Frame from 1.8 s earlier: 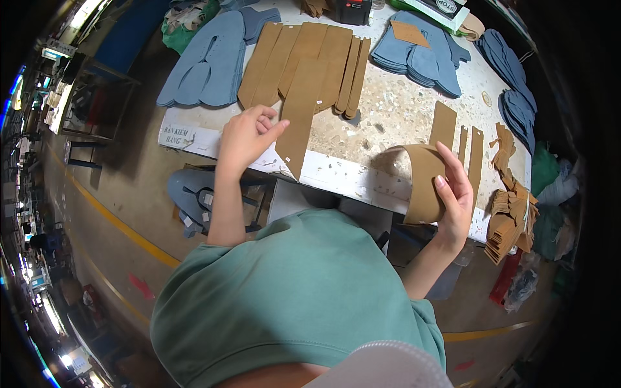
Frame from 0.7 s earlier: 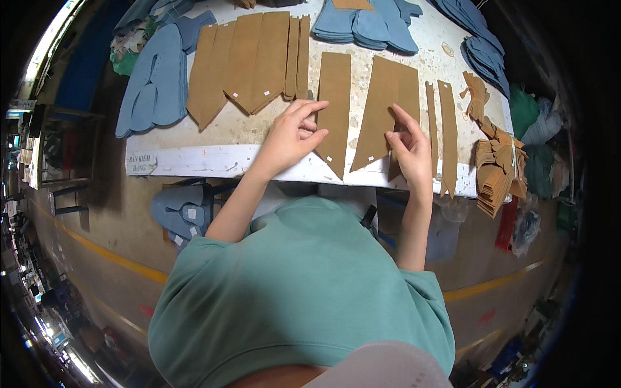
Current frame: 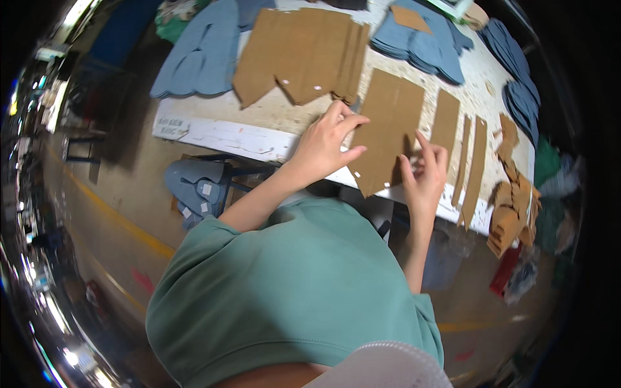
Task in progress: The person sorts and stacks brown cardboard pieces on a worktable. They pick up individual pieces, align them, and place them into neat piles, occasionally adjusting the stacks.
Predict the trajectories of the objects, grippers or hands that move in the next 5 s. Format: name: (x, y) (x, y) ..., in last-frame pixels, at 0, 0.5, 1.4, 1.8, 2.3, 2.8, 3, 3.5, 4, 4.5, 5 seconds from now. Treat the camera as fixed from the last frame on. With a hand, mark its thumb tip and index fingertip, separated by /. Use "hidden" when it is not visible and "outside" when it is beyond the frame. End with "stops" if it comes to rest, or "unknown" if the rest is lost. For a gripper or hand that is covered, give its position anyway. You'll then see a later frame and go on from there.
medium notched brown strip: hidden (274, 46) (275, 47) (273, 47) (291, 102) (326, 155) (428, 185) (421, 146) (420, 144) (421, 144) (402, 138)
medium notched brown strip: hidden hidden hidden hidden hidden (253, 51) (253, 51) (253, 51) (256, 56) (374, 53) (373, 130)
left hand: (359, 142)/(362, 120) (265, 95)/(260, 83) (262, 93)/(259, 84) (261, 93)/(258, 85) (291, 136)/(296, 131) (251, 66)/(235, 61) (247, 66)/(233, 60) (240, 66)/(232, 57) (253, 57)/(244, 54) (350, 55)/(363, 23) (346, 155)/(360, 135)
right hand: (406, 158)/(417, 133) (403, 147)/(407, 132) (373, 146)/(375, 134) (372, 148)/(375, 133) (336, 125)/(328, 105) (349, 165)/(335, 144) (437, 185)/(426, 160) (424, 164)/(431, 145) (423, 163)/(429, 144) (423, 160)/(428, 142) (399, 158)/(405, 136)

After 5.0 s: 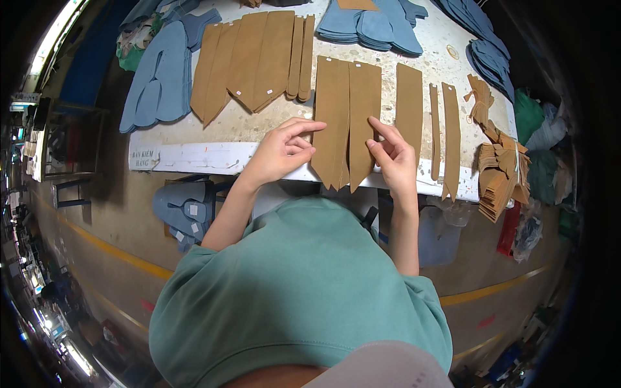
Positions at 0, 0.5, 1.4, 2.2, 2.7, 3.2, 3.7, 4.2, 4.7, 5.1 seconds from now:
thin brown strip: (295, 56) (295, 56) (312, 80) (332, 146) (337, 130) (345, 127) (374, 99) (451, 130) (434, 130) (437, 131)
thin brown strip: (307, 58) (307, 58) (349, 96) (353, 146) (354, 134) (349, 131) (374, 99) (449, 127) (433, 128) (433, 121)
left hand: (312, 152)/(323, 129) (290, 108)/(294, 99) (318, 116)/(320, 110) (323, 102)/(310, 88) (340, 81)/(338, 75) (342, 79)/(344, 71) (393, 64)/(404, 79) (448, 156)/(449, 172) (434, 201)/(432, 211) (316, 135)/(326, 128)
right hand: (368, 143)/(370, 120) (363, 122)/(360, 105) (388, 121)/(377, 111) (353, 99)/(356, 87) (354, 87)/(355, 81) (356, 78)/(355, 67) (403, 60)/(399, 52) (459, 76)/(456, 72) (436, 86)/(440, 80) (431, 146)/(442, 128)

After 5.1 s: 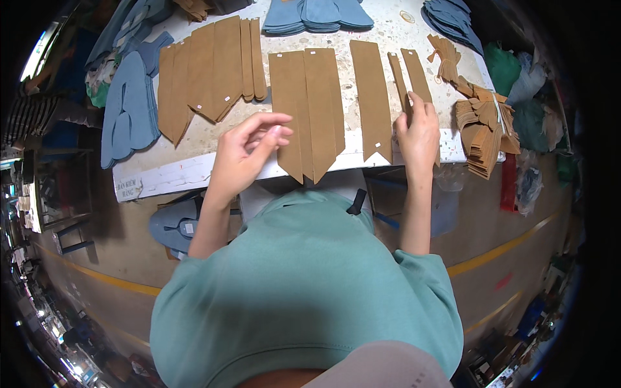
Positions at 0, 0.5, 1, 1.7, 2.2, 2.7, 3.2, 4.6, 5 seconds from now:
wide pointed brown piece: hidden hidden hidden hidden (293, 103) (293, 103) (293, 103) (294, 123) (299, 125)
wide pointed brown piece: hidden hidden hidden hidden (326, 109) (326, 109) (326, 109) (304, 122) (306, 125)
medium notched brown strip: (321, 112) (321, 112) (316, 111) (294, 131) (395, 83) (423, 103) (422, 98) hidden hidden
medium notched brown strip: (287, 109) (287, 109) (283, 118) (287, 132) (393, 81) (423, 103) stops
left hand: (277, 130)/(287, 121) (270, 142)/(257, 113) (286, 147)/(282, 121) (290, 158)/(290, 137) (299, 155)/(306, 142) (295, 154)/(302, 144) (261, 143)/(262, 124) (295, 144)/(298, 131) (299, 149)/(299, 131)
right hand: (403, 115)/(411, 94) (351, 113)/(359, 81) (334, 127)/(332, 102) (312, 139)/(312, 110) (410, 99)/(397, 79) (432, 112)/(430, 95) (423, 134)/(436, 110) (321, 147)/(317, 114) (332, 145)/(328, 116)

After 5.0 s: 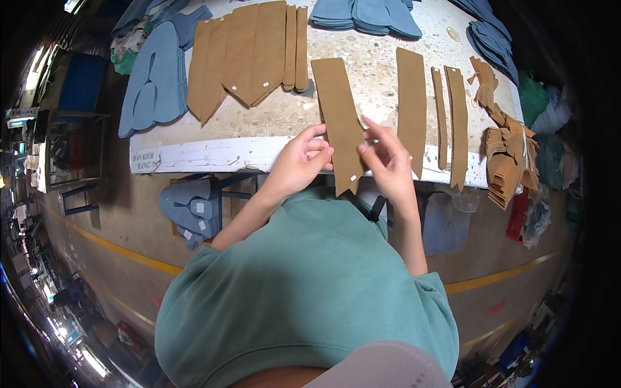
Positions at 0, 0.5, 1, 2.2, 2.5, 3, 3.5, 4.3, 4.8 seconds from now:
wide pointed brown piece: (337, 124) (398, 101) hidden hidden hidden hidden hidden hidden hidden
wide pointed brown piece: (342, 124) (399, 101) (412, 110) stops
wide pointed brown piece: (240, 53) (240, 53) (240, 53) (240, 53) (241, 53) (228, 100) (234, 115) (285, 97) (328, 97)
wide pointed brown piece: (269, 52) (269, 52) (269, 52) (269, 52) (268, 45) (252, 89) (260, 110) (368, 125) (367, 96)
left hand: (332, 148)/(333, 129) (347, 166)/(355, 150) (317, 144)/(325, 131) (238, 69)/(222, 61) (233, 67)/(224, 55) (220, 120)/(222, 104) (248, 122)/(243, 103) (277, 93)/(292, 58) (320, 123)/(322, 96)
right hand: (364, 149)/(364, 119) (417, 119)/(411, 96) (415, 124)/(431, 98) (274, 96)/(269, 80) (268, 89)/(264, 77) (261, 124)/(262, 120) (282, 115)/(287, 86) (389, 102)/(377, 75) (384, 123)/(385, 100)

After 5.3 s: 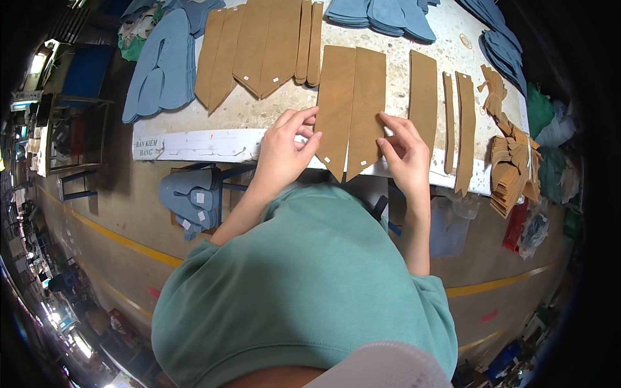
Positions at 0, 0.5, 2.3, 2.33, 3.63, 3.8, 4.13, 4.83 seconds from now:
medium notched brown strip: (225, 58) (225, 58) (280, 128) (285, 130) (384, 116) (384, 116) (392, 110) (386, 89)
medium notched brown strip: hidden hidden (213, 54) (213, 54) (353, 44) (387, 95) (373, 120) (363, 121)
left hand: (317, 136)/(319, 110) (301, 120)/(302, 108) (209, 75)/(193, 73) (211, 75)/(195, 73) (329, 46)/(340, 16) (364, 105)/(376, 78) (354, 166)/(363, 149) (346, 182)/(355, 170)
right hand: (383, 141)/(382, 113) (376, 135)/(376, 114) (300, 133)/(281, 112) (311, 135)/(291, 114) (410, 120)/(408, 109) (410, 122)/(408, 111) (396, 121)/(397, 106) (373, 106)/(371, 83)

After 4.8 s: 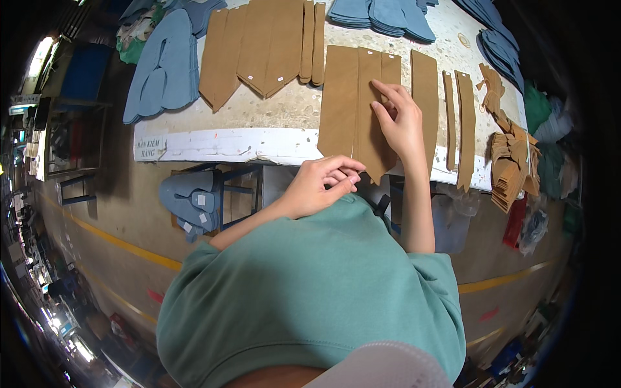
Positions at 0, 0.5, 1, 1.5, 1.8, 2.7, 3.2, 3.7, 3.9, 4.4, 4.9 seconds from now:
medium notched brown strip: (391, 87) (394, 98) (394, 98) (394, 98) (394, 98) (394, 98) (393, 114) (381, 103) (381, 100) (381, 105) (378, 98)
medium notched brown strip: (369, 114) (369, 114) (369, 114) (369, 114) (369, 114) (369, 114) (369, 114) (367, 105) (367, 104) (372, 107) (375, 95)
thin brown strip: (307, 42) (307, 42) (308, 40) (320, 106) (319, 128) (319, 125) (280, 86) (282, 90) (283, 91) (279, 89) (282, 106)
thin brown strip: (318, 44) (318, 44) (319, 41) (334, 113) (333, 130) (325, 126) (282, 87) (283, 90) (284, 91) (280, 89) (283, 107)
left hand: (351, 180)/(359, 168) (301, 102)/(303, 96) (307, 68)/(304, 63) (319, 156)/(316, 153) (316, 136)/(310, 128) (323, 92)/(327, 96) (276, 80)/(300, 84) (274, 89)/(298, 96) (274, 89)/(300, 97) (269, 92)/(297, 99) (276, 121)/(291, 107)
right hand: (375, 105)/(373, 82) (384, 74)/(380, 65) (323, 71)/(328, 66) (346, 164)/(350, 159) (346, 126)/(351, 120) (331, 93)/(335, 82) (387, 111)/(391, 81) (368, 107)/(381, 73) (365, 109)/(379, 79) (371, 112)/(386, 86) (374, 105)/(374, 78)

